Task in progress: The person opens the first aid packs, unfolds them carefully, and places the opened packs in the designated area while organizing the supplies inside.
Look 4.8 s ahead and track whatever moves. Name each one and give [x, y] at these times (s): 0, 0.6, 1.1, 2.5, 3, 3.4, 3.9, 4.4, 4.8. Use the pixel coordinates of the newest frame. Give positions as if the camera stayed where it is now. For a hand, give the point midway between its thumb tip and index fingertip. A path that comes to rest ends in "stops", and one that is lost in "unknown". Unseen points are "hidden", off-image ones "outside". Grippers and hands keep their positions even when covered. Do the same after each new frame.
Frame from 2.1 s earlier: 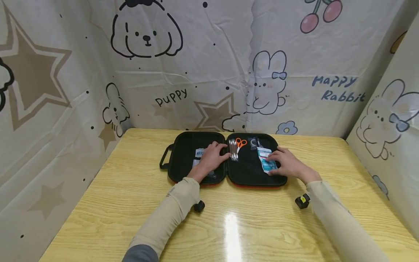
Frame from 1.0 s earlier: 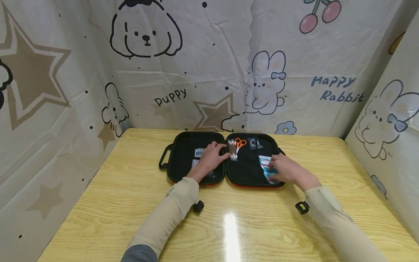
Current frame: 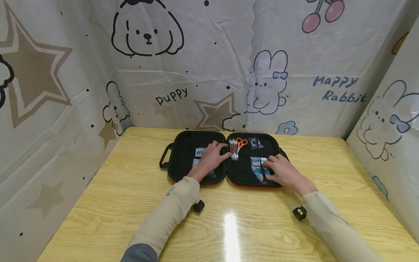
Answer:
teal and white sachet: [260, 170] [258, 170] [253, 170] [243, 171] stops
right hand: [263, 172] [264, 168] [259, 167] [257, 166] [262, 160] [261, 150] [260, 144] [258, 145] [256, 142]

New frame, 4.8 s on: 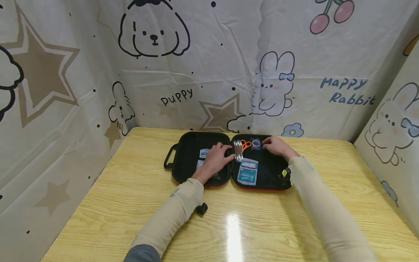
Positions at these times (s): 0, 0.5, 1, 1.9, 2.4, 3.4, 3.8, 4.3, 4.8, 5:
orange-handled scissors: [245, 146] [245, 146] [245, 146] [245, 146] [247, 148] [264, 144] [275, 147] [281, 151] [271, 152] [264, 154]
right hand: [261, 144] [259, 138] [258, 140] [251, 141] [250, 145] [270, 142] [279, 146] [286, 150] [275, 154] [270, 156]

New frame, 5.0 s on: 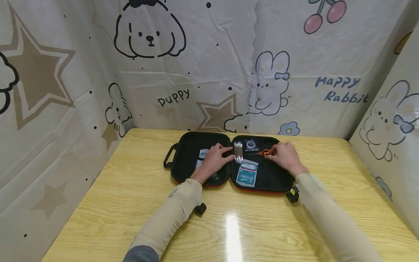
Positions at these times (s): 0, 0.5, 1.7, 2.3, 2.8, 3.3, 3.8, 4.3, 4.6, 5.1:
orange-handled scissors: [261, 153] [253, 156] [249, 155] stops
clear pack of cotton swabs: [238, 152] [238, 152] [238, 152] [238, 152] [238, 152] [238, 151] [238, 151] [245, 150] [251, 148] [262, 153]
right hand: [267, 155] [262, 157] [263, 153] [250, 148] [241, 148] [237, 149] [237, 149] [246, 146] [250, 144] [262, 147]

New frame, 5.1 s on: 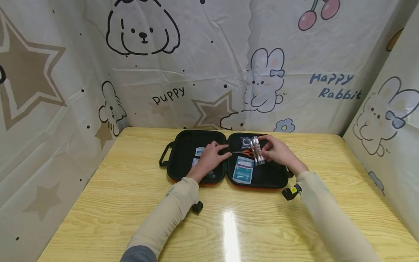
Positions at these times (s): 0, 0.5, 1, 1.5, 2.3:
clear pack of cotton swabs: [257, 151] [267, 160] [270, 167] [268, 170] [257, 171]
right hand: [258, 145] [267, 153] [269, 159] [266, 165] [259, 164]

